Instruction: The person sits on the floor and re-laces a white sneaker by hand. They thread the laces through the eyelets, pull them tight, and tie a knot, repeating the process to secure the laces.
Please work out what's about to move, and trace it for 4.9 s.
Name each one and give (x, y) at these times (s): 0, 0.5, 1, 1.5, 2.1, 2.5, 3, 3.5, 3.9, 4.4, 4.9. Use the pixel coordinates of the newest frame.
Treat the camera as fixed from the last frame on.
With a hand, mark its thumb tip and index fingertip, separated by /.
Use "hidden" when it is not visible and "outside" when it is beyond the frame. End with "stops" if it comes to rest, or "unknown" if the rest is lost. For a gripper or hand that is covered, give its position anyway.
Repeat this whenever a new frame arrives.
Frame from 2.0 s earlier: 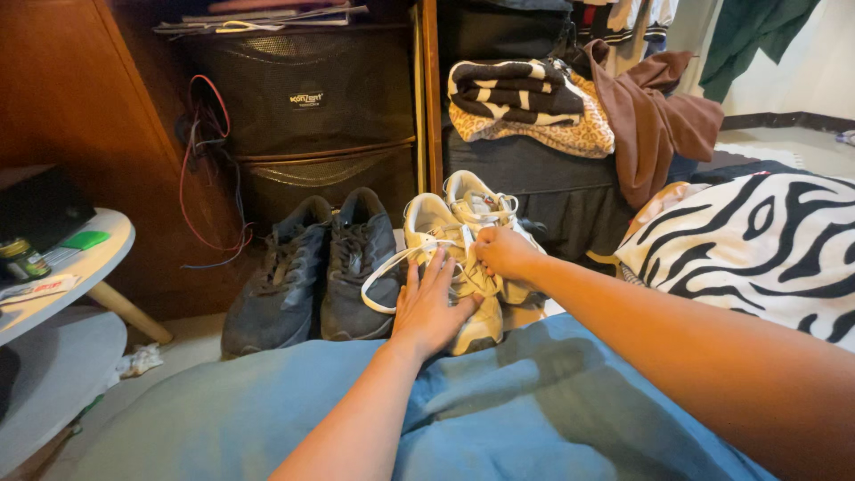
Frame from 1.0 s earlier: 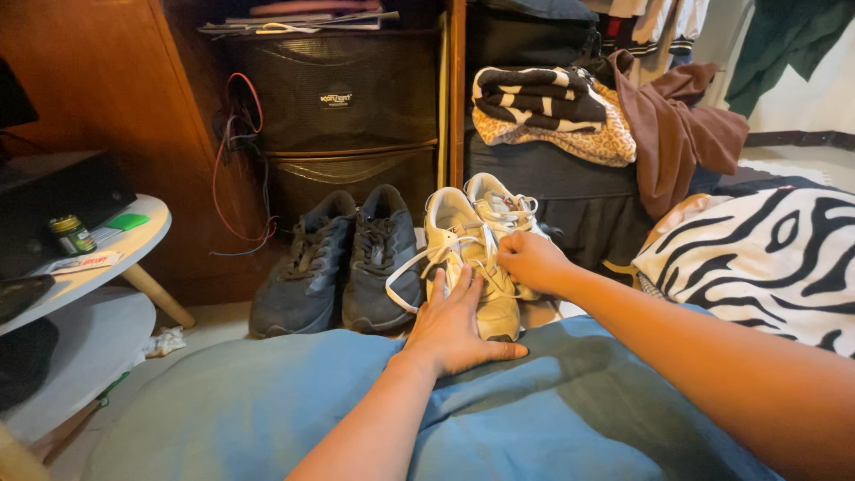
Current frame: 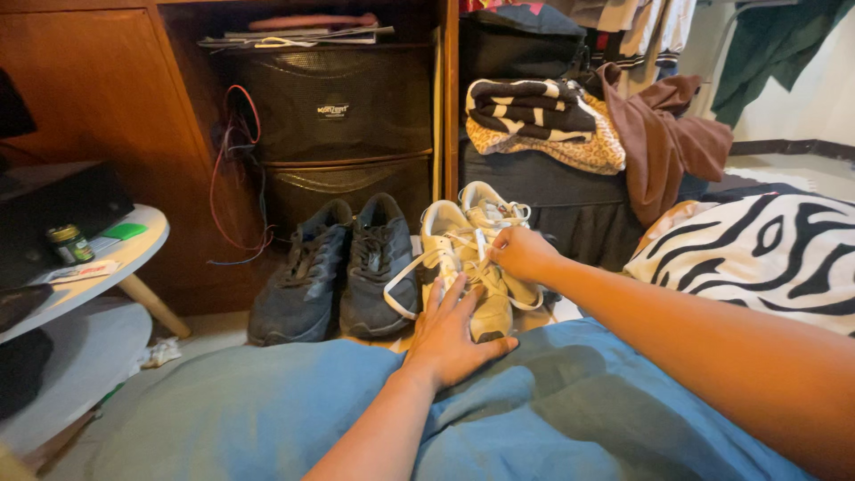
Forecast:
right hand: (491, 255)/(500, 255) (486, 248)/(495, 255) (495, 272)/(505, 271) (485, 251)/(500, 250) (478, 243)/(487, 255) (493, 249)/(499, 257) (486, 246)/(493, 252) (485, 245)/(496, 242) (487, 247)/(493, 246) (481, 248)/(490, 250) (489, 238)/(488, 245)

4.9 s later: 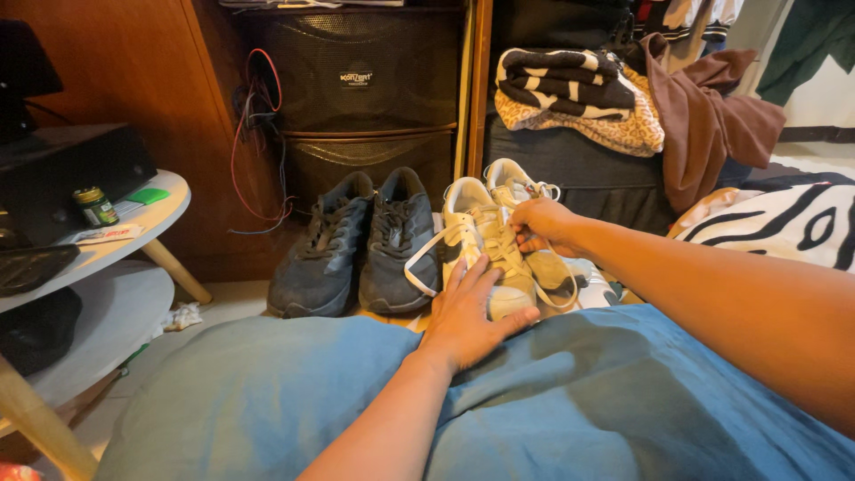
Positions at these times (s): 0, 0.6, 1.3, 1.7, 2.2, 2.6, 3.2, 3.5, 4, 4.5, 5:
white sneaker: (486, 250) (479, 254) (467, 256) (466, 255) (468, 258) stops
white shoelace: (490, 243) (509, 257) (493, 255) (492, 254) (493, 256) (493, 257) (490, 262) stops
left hand: (536, 319)/(496, 270) (483, 218)/(469, 207) (466, 200)/(463, 211) (472, 194)/(460, 208) (471, 200)/(468, 210) (463, 216)/(468, 214) (468, 218)/(475, 213) (470, 223)/(472, 220) (460, 205)/(468, 209) (464, 208)/(463, 218) (465, 212)/(461, 217)
right hand: (512, 219)/(511, 226) (489, 205)/(492, 220) (471, 203)/(482, 216) (473, 196)/(477, 213) (476, 197)/(481, 214) (472, 198)/(480, 214) (464, 212)/(468, 216) (465, 207)/(466, 219) (466, 215)/(471, 219) (469, 217)/(470, 219) (476, 206)/(478, 221)

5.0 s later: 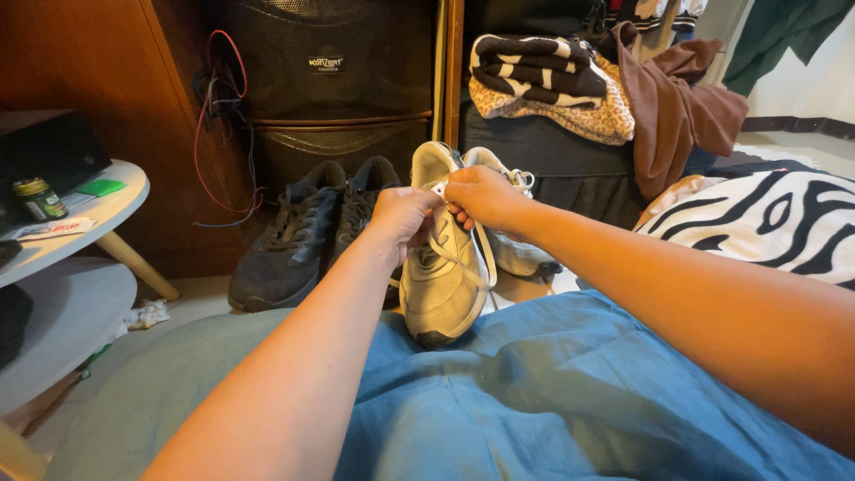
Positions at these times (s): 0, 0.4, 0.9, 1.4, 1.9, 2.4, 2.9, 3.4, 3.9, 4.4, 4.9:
white sneaker: (442, 250) (444, 249) (457, 253) (462, 254) (460, 256) (463, 259) stops
white shoelace: (462, 254) (469, 253) (503, 254) (486, 257) (471, 252) (472, 248) (467, 253) (474, 250) (475, 248) (475, 252) (483, 236)
left hand: (439, 197)/(435, 202) (442, 197)/(435, 202) (465, 223)/(462, 208) (420, 245)/(419, 228) (441, 254)/(430, 238) (438, 258)/(423, 244) (450, 260)/(430, 241) (475, 275)/(443, 237) (470, 276)/(444, 240) (469, 277)/(444, 237) (465, 268)/(441, 236)
right hand: (450, 191)/(452, 207) (466, 182)/(471, 193) (487, 202)/(485, 209) (528, 182)/(519, 187) (478, 223)/(479, 219) (480, 227)/(482, 229) (474, 239)/(480, 239) (464, 240)/(473, 237) (484, 220)/(484, 232) (463, 238)/(479, 250) (495, 169)/(494, 187)

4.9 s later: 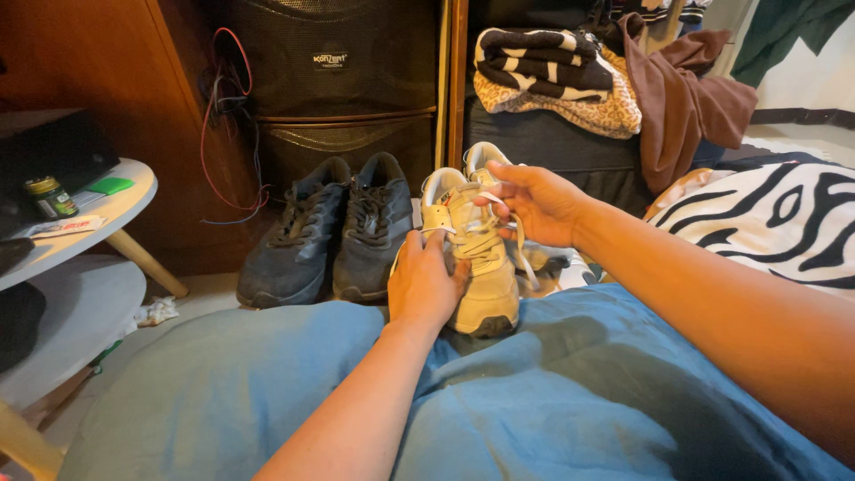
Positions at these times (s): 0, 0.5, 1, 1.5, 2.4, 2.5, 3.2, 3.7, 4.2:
white shoelace: (486, 232) (486, 226) (491, 220) (489, 220) (504, 210) (507, 203) (508, 207) (517, 202) (488, 232)
left hand: (468, 264)/(444, 233) (465, 261)/(440, 235) (464, 264)/(438, 236) (466, 261)/(437, 244) (464, 258)/(434, 244) (464, 260)/(434, 244) (465, 260)/(434, 245) (462, 263)/(444, 231) (444, 258)/(451, 234)
right hand: (498, 166)/(497, 184) (512, 141)/(487, 183) (535, 118)/(522, 167) (542, 116)/(519, 158) (592, 87)/(546, 117) (621, 81)/(576, 118) (577, 102)/(548, 110) (610, 108)/(604, 98) (537, 183)/(545, 191)

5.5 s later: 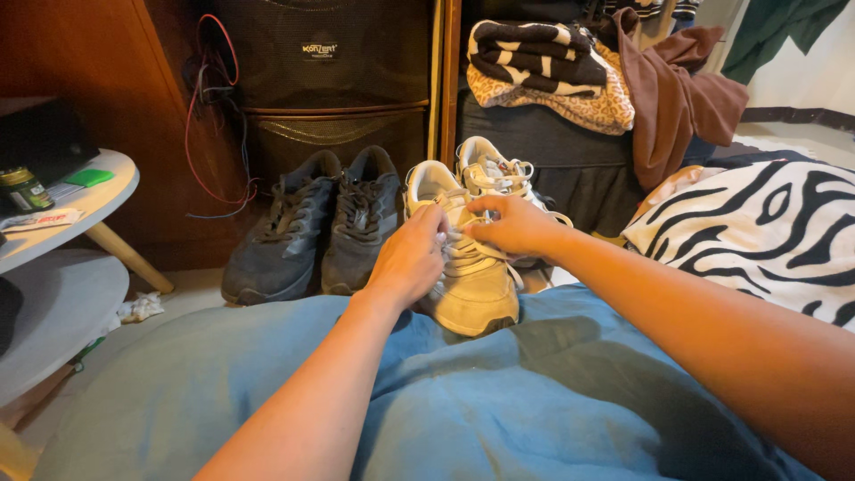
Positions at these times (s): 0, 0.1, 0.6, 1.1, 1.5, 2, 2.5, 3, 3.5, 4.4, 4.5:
white shoelace: (466, 249) (466, 248) (471, 250) (464, 245) (462, 241) (456, 242) (449, 232) (448, 231) (444, 229) (433, 224) (432, 222)
left hand: (435, 239)/(440, 233) (439, 236)/(441, 228) (440, 245)/(439, 217) (441, 239)/(425, 221) (432, 228)/(424, 224) (422, 224)/(430, 215) (412, 213)/(416, 211) (428, 226)/(414, 225) (423, 200)/(401, 198) (380, 182)/(393, 208) (386, 178)/(397, 204)
right hand: (468, 232)/(470, 214) (471, 226)/(468, 211) (475, 232)/(472, 213) (478, 240)/(475, 214) (475, 240)/(472, 213) (473, 232)/(473, 216) (492, 227)/(472, 214) (490, 228)/(471, 216) (485, 230)/(470, 215) stops

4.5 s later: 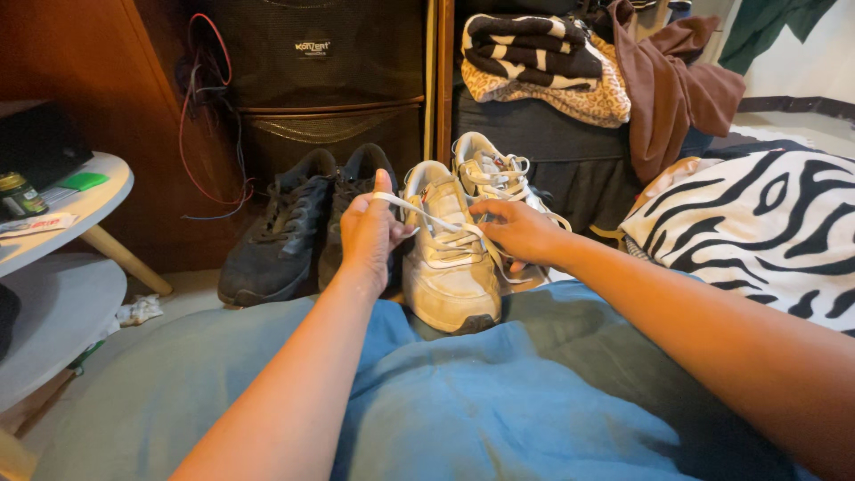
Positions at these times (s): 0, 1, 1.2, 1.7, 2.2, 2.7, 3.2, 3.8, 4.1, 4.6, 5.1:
white shoelace: (429, 219) (410, 221) (413, 219) (413, 244) (401, 222) (400, 223) (403, 249) (406, 254) (419, 258) (428, 253) (430, 252)
left hand: (382, 175)/(393, 201) (313, 183)/(365, 208) (329, 171)/(376, 203) (372, 197)/(359, 220) (266, 177)/(317, 207) (261, 177)/(336, 199) (336, 176)/(326, 214) (350, 203)/(342, 215) (400, 233)/(387, 231) (427, 220)/(423, 229) (422, 228)/(419, 225)

